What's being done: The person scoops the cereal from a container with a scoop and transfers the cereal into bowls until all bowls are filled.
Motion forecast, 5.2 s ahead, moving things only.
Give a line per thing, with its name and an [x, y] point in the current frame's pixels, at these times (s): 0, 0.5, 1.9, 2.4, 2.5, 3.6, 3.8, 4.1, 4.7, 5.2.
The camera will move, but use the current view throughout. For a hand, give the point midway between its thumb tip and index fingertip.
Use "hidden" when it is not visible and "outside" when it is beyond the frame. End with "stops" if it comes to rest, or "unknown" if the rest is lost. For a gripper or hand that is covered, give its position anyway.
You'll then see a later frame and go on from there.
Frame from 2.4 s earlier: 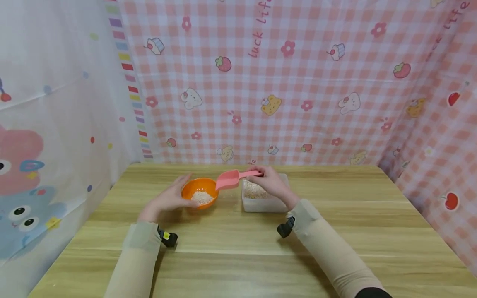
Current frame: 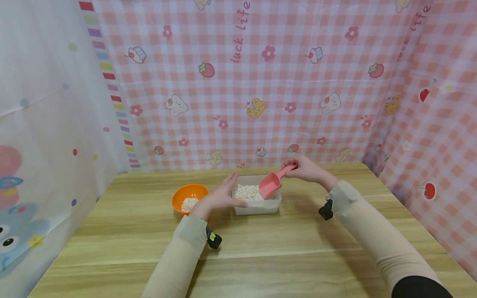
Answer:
pink plastic scoop: [273, 182] [272, 185] [258, 190] [253, 191] [253, 191] [255, 189] [255, 188] [257, 186] [260, 182] [263, 180]
right hand: [281, 172] [278, 175] [268, 185] [262, 187] [261, 188] [264, 185] [266, 183] [269, 181] [271, 178] [275, 176]

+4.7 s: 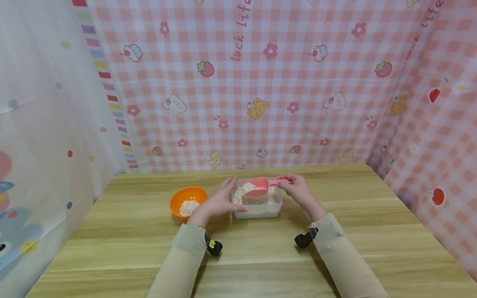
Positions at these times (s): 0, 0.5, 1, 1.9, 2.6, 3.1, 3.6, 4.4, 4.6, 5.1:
pink plastic scoop: [261, 185] [264, 182] [263, 182] [266, 177] [258, 169] [242, 172] [227, 173] [213, 179] [210, 179] [200, 184]
left hand: [241, 189] [242, 189] [241, 189] [241, 181] [230, 176] unknown
right hand: [273, 180] [276, 178] [275, 178] [280, 172] [271, 166] [256, 167] [241, 167] [227, 172] [223, 173] [213, 178]

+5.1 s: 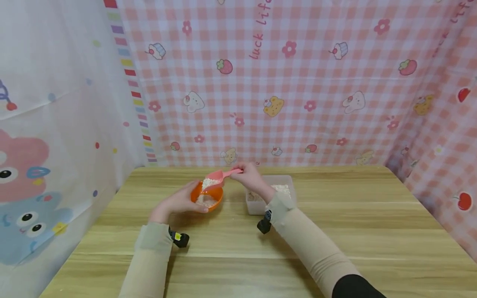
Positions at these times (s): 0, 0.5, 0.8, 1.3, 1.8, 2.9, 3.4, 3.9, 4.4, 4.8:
pink plastic scoop: [216, 179] [216, 183] [219, 181] [224, 182] [227, 182] [248, 174] [265, 174] [276, 177] [282, 177] [288, 177]
left hand: [205, 192] [205, 192] [205, 192] [205, 192] [205, 192] [231, 178] [248, 181] [257, 185] [258, 185] unknown
right hand: [228, 174] [225, 176] [226, 175] [229, 175] [234, 178] [258, 169] [276, 168] [287, 172] [293, 171] [297, 168]

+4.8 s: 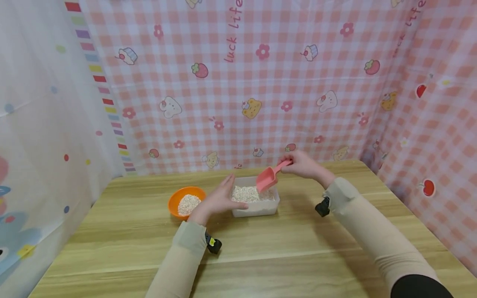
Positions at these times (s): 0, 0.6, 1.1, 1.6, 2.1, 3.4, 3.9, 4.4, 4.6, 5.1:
pink plastic scoop: [269, 177] [269, 177] [268, 182] [264, 187] [256, 189] [255, 189] [256, 184] stops
right hand: [277, 167] [274, 167] [272, 172] [272, 179] [264, 182] [266, 183] [269, 179] stops

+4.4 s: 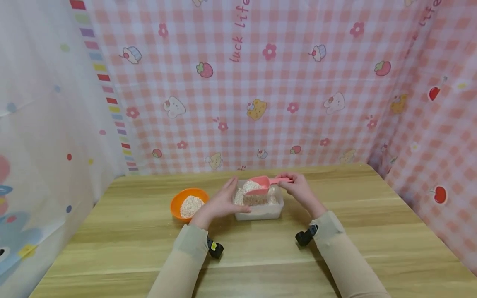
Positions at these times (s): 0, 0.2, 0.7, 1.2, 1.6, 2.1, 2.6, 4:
pink plastic scoop: [262, 184] [262, 184] [262, 184] [261, 184] [261, 185] [261, 181] [256, 178] [227, 178]
right hand: [274, 179] [274, 179] [274, 179] [274, 180] [273, 180] [274, 176] [269, 172] [240, 173]

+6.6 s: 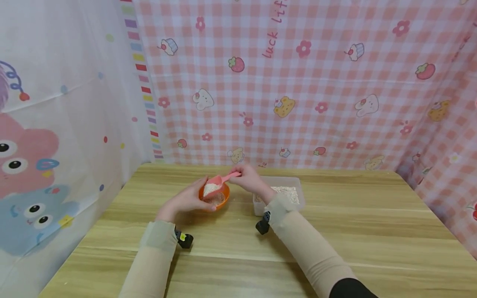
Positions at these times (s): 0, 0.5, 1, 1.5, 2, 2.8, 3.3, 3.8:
pink plastic scoop: [216, 185] [214, 189] [215, 189] [225, 184] [230, 183] [252, 175] [270, 173] [284, 178]
left hand: [213, 189] [213, 189] [213, 189] [214, 189] [213, 189] [227, 180] [247, 180] [262, 186]
right hand: [228, 178] [222, 183] [222, 182] [232, 177] [237, 176] [263, 169] [282, 168] [294, 172]

